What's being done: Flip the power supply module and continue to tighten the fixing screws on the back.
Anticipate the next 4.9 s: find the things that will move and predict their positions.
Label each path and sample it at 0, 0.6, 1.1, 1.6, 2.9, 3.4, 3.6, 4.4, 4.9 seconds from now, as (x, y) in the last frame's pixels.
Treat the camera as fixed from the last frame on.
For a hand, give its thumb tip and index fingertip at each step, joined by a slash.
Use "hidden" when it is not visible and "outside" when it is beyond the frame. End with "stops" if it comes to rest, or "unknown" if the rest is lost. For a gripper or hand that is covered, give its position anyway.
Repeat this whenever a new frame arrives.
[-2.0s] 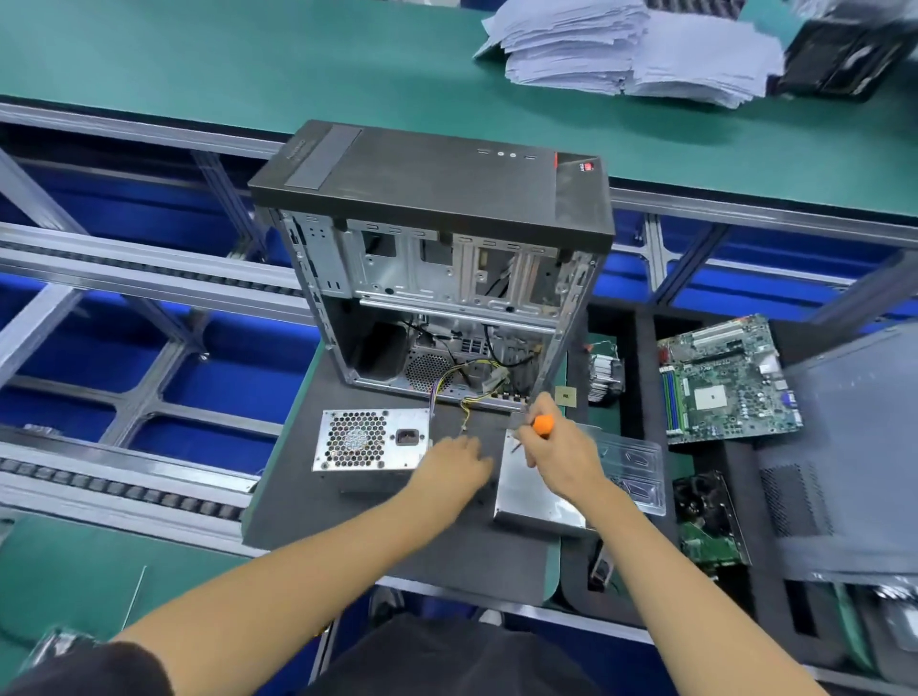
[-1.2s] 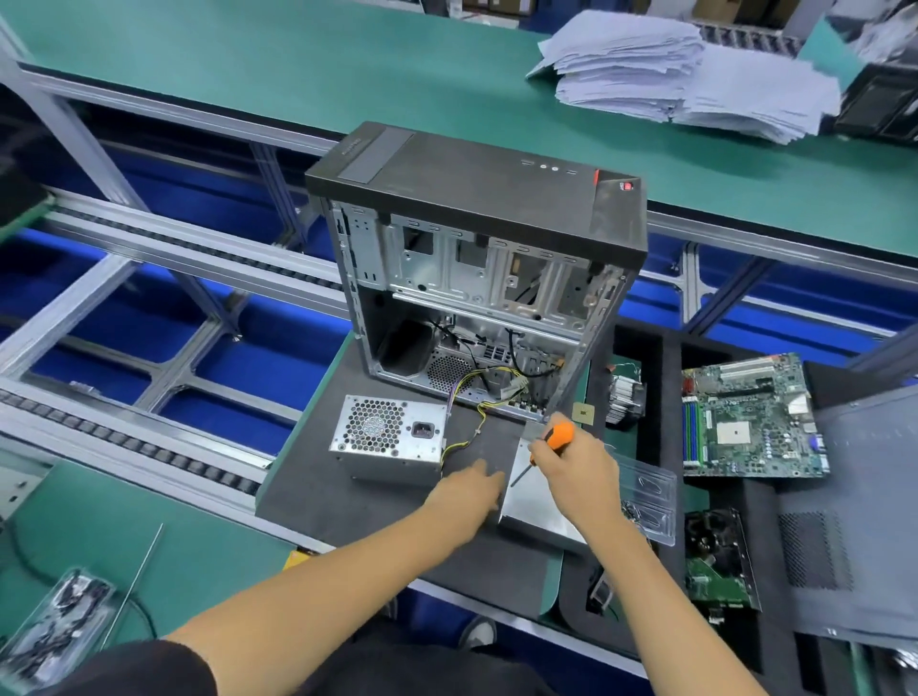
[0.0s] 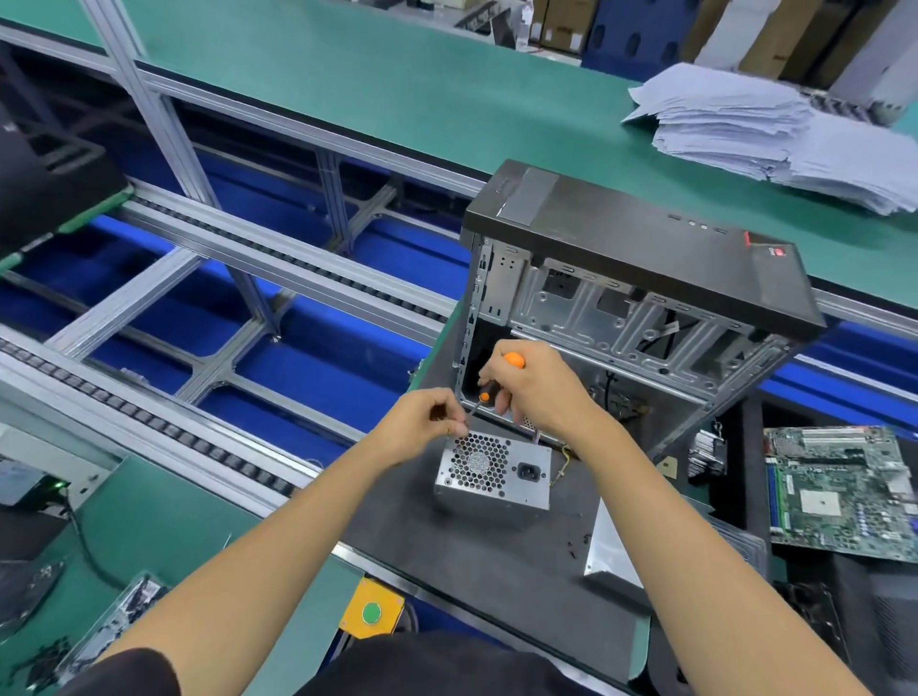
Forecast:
orange-handled screwdriver: (503, 372) (488, 362) (487, 361) (481, 364) (478, 379) (473, 373) (471, 374) (466, 373) (457, 388)
right hand: (487, 364)/(487, 383) (477, 362)/(490, 367) (475, 359)/(487, 366) (469, 362)/(480, 367) (475, 391)/(473, 396) (479, 378)/(474, 381) (468, 376)/(461, 367) (465, 372)/(465, 366) (460, 376)/(456, 370)

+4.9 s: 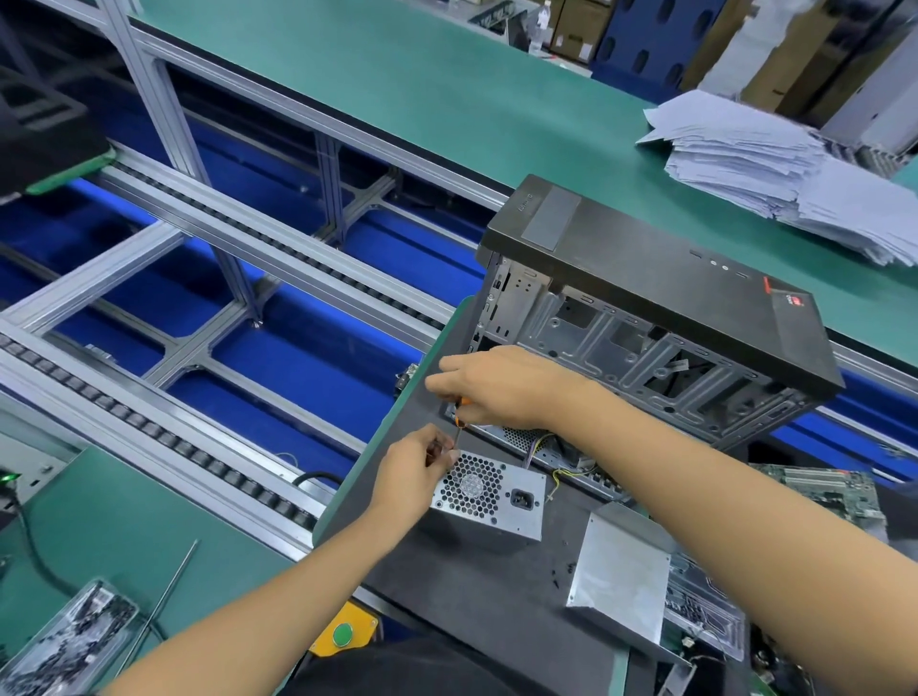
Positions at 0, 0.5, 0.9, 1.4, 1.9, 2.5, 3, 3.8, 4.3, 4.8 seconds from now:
right hand: (463, 401)/(460, 394) (460, 403)/(451, 399) (465, 401)/(443, 399) (459, 403)/(445, 405) (455, 425)/(454, 412) (462, 411)/(455, 408) (474, 411)/(459, 409) (474, 407)/(460, 395) (441, 419)/(446, 397) (461, 390)/(466, 381)

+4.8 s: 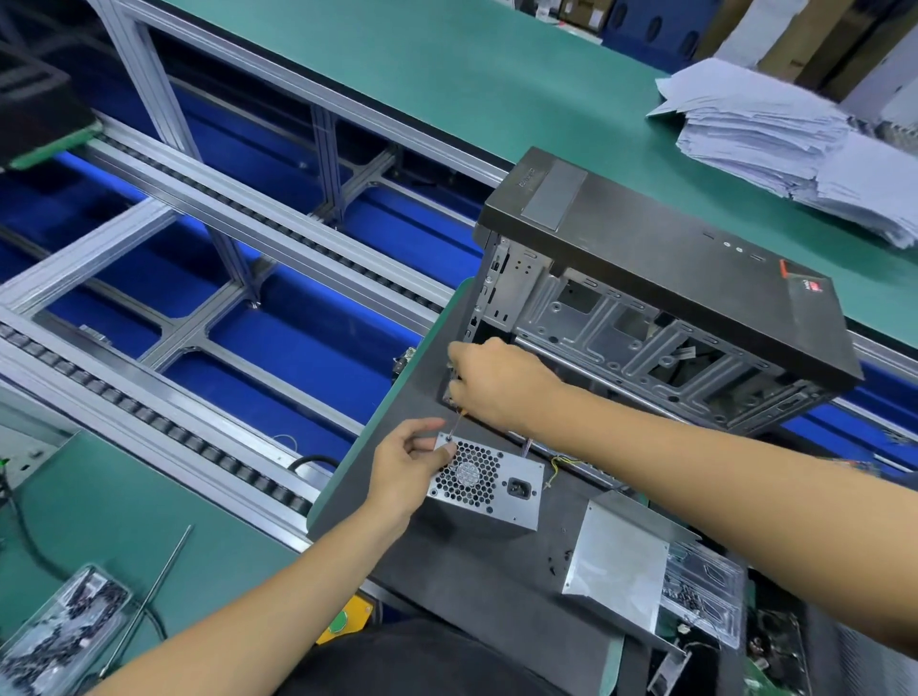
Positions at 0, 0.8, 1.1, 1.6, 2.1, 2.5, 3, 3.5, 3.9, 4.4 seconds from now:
orange-handled screwdriver: (456, 416) hidden hidden hidden (453, 402) (463, 400) (459, 407) (464, 406) (458, 415) (467, 391)
right hand: (457, 378)/(461, 369) (449, 390)/(457, 379) (476, 401)/(451, 405) (474, 377)/(442, 392) (463, 381)/(428, 374) (462, 395)/(431, 363) (463, 382)/(435, 376) (458, 388)/(467, 358) (459, 406)/(455, 403) (460, 394)/(465, 386)

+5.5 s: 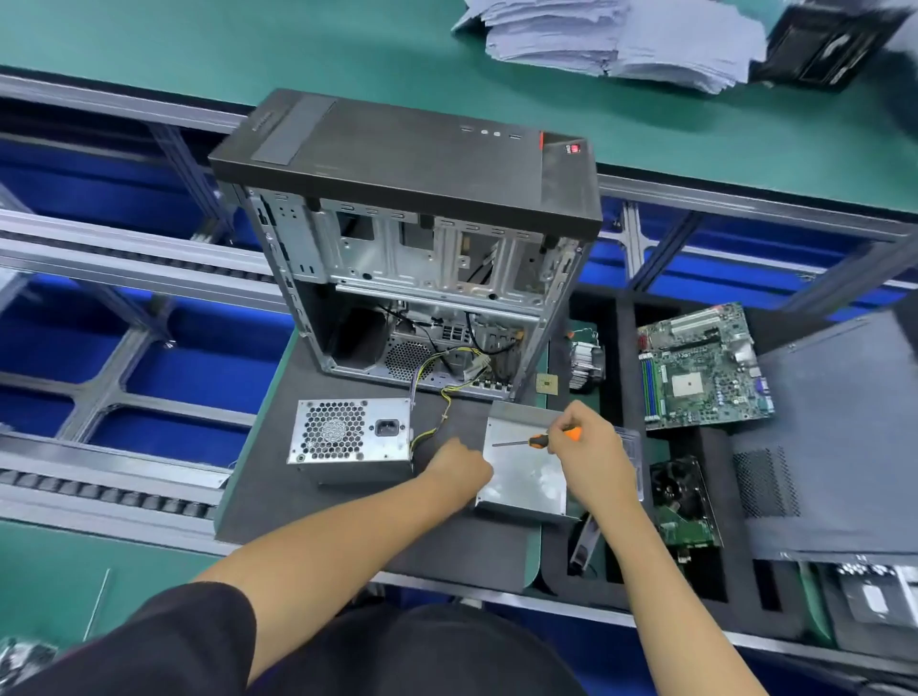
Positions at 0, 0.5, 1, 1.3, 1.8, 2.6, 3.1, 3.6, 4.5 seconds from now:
orange-handled screwdriver: (554, 438) (521, 386) (375, 362) (350, 367) (311, 394) (290, 413) (286, 408) (280, 412) (264, 410)
left hand: (454, 473)/(468, 471) (431, 423)/(429, 423) (319, 412)/(317, 411) (308, 412)/(304, 412) (306, 436)/(301, 433) (313, 459)/(305, 450) (313, 457)/(304, 451) (306, 473)/(296, 465) (301, 468)/(294, 455)
right hand: (556, 434)/(556, 439) (521, 384)/(516, 385) (379, 358)/(373, 362) (353, 362)/(347, 369) (309, 397)/(304, 389) (287, 420)/(287, 412) (283, 414)/(284, 408) (277, 417)/(276, 414) (271, 419)/(253, 405)

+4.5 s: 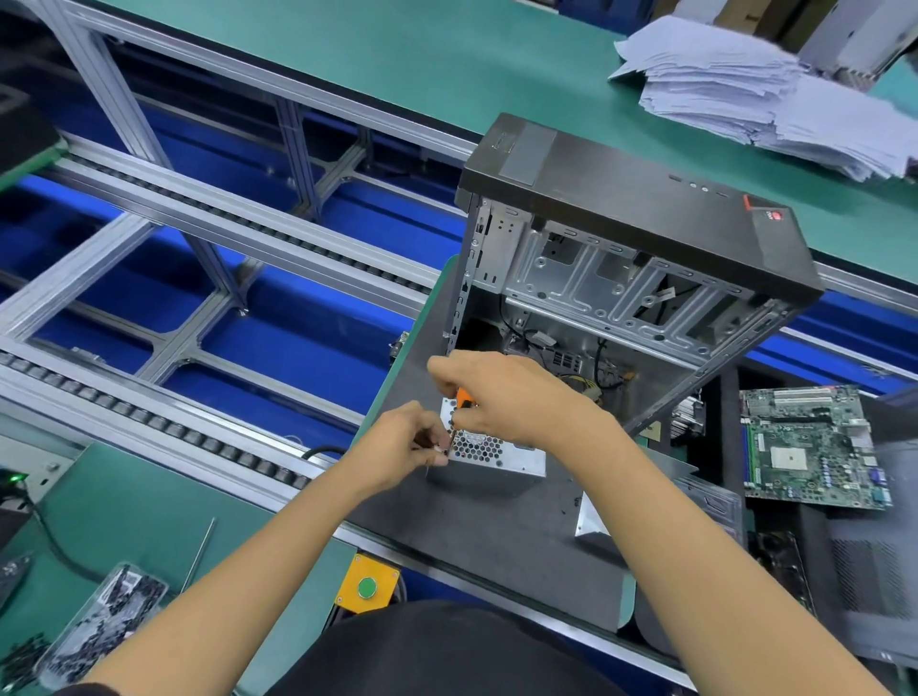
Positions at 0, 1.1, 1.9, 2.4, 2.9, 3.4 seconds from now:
orange-handled screwdriver: (462, 402) (456, 427) (447, 435) (445, 436) hidden hidden
left hand: (444, 462)/(444, 448) (454, 454)/(448, 455) (454, 456)/(443, 452) (455, 458)/(445, 450) (450, 454)/(445, 450) (478, 427)/(474, 404)
right hand: (463, 412)/(456, 396) (454, 425)/(443, 403) (440, 405)/(438, 393) (439, 407)/(445, 384) (442, 435)/(431, 433) (447, 403)/(456, 382)

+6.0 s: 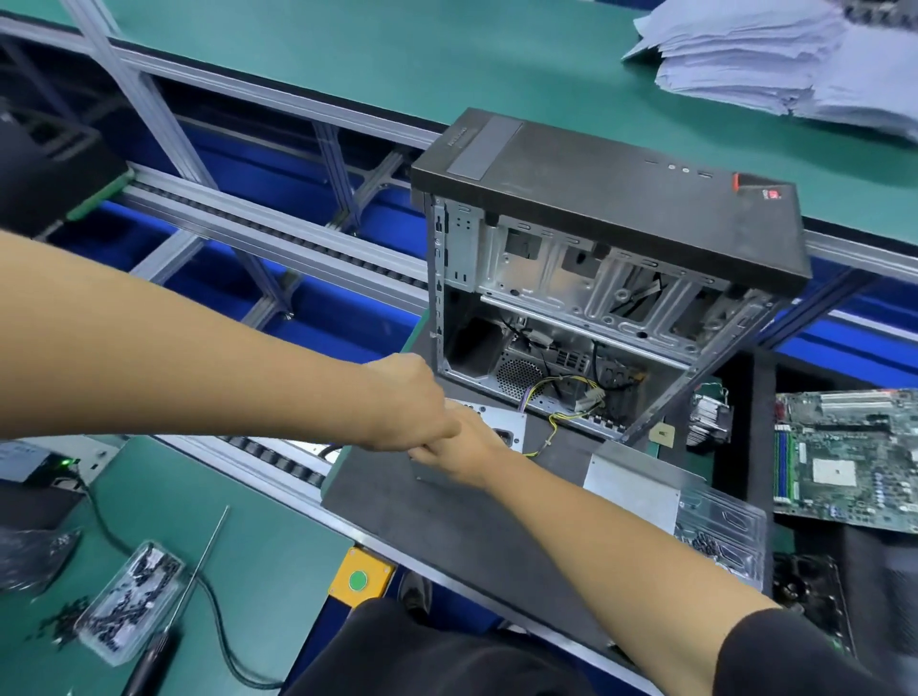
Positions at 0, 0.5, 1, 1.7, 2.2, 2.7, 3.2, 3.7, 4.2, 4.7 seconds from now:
silver power supply module: hidden hidden (494, 424) (495, 423) (494, 424) (495, 424) (495, 424) (466, 434) (468, 440) (464, 449)
orange-handled screwdriver: hidden hidden hidden hidden hidden hidden hidden (428, 409) (585, 405) (602, 446)

